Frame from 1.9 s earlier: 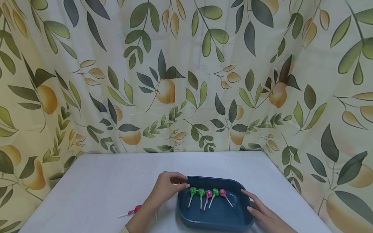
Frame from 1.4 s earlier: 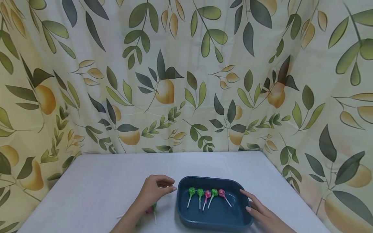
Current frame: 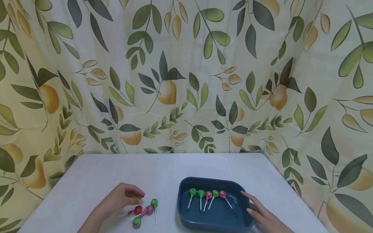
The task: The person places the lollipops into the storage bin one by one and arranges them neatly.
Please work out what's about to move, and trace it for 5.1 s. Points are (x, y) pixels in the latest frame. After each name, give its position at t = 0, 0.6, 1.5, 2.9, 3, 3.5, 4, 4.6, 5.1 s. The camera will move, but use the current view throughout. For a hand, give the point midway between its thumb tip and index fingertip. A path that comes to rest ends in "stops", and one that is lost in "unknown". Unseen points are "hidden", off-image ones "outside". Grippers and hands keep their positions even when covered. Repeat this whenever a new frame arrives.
red lollipop: (136, 210) (136, 210) (137, 210) (144, 188) (146, 186) (161, 180) (178, 178) (190, 178) (203, 181)
left hand: (150, 198) (148, 204) (145, 211) (152, 186) (155, 183) (169, 177) (187, 176) (199, 175) (213, 179)

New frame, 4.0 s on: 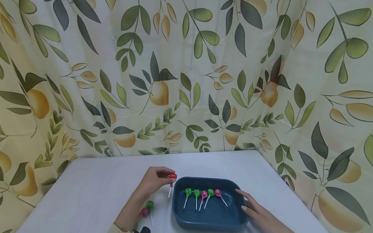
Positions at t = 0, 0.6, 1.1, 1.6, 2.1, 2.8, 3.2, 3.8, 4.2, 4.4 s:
red lollipop: (173, 179) (185, 178) (197, 181) (213, 185) (221, 189) (229, 194) stops
left hand: (182, 176) (194, 175) (207, 178) (222, 183) (230, 187) (237, 190) (236, 190) stops

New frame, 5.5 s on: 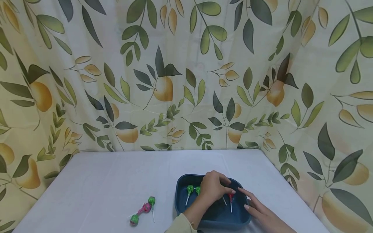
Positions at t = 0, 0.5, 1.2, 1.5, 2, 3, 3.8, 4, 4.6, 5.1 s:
left hand: (239, 186) (228, 191) (198, 193) (170, 190) (155, 198) (138, 220) (141, 222) (141, 221) (141, 221) (144, 215)

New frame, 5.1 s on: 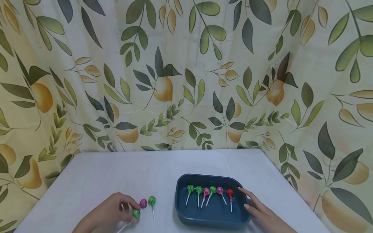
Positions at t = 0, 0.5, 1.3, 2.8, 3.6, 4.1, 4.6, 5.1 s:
green lollipop: (135, 215) (139, 208) (165, 187) (192, 194) (192, 198) stops
left hand: (145, 215) (149, 207) (175, 186) (201, 193) (201, 196) stops

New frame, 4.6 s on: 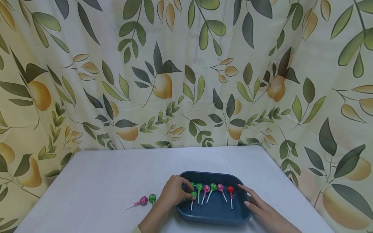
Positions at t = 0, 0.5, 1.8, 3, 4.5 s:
left hand: (201, 195) (201, 193) (184, 188) (154, 198) (154, 204)

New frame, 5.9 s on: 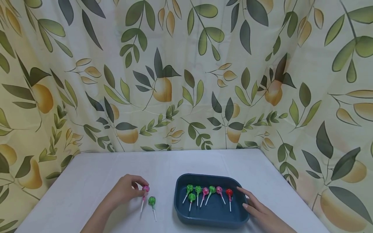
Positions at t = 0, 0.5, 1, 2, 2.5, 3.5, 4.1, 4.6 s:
pink lollipop: (145, 191) (153, 187) (160, 185) (188, 185) (193, 187) (201, 195) (199, 198) (198, 199)
left hand: (155, 191) (162, 186) (170, 183) (197, 184) (203, 186) (210, 193) (208, 196) (207, 196)

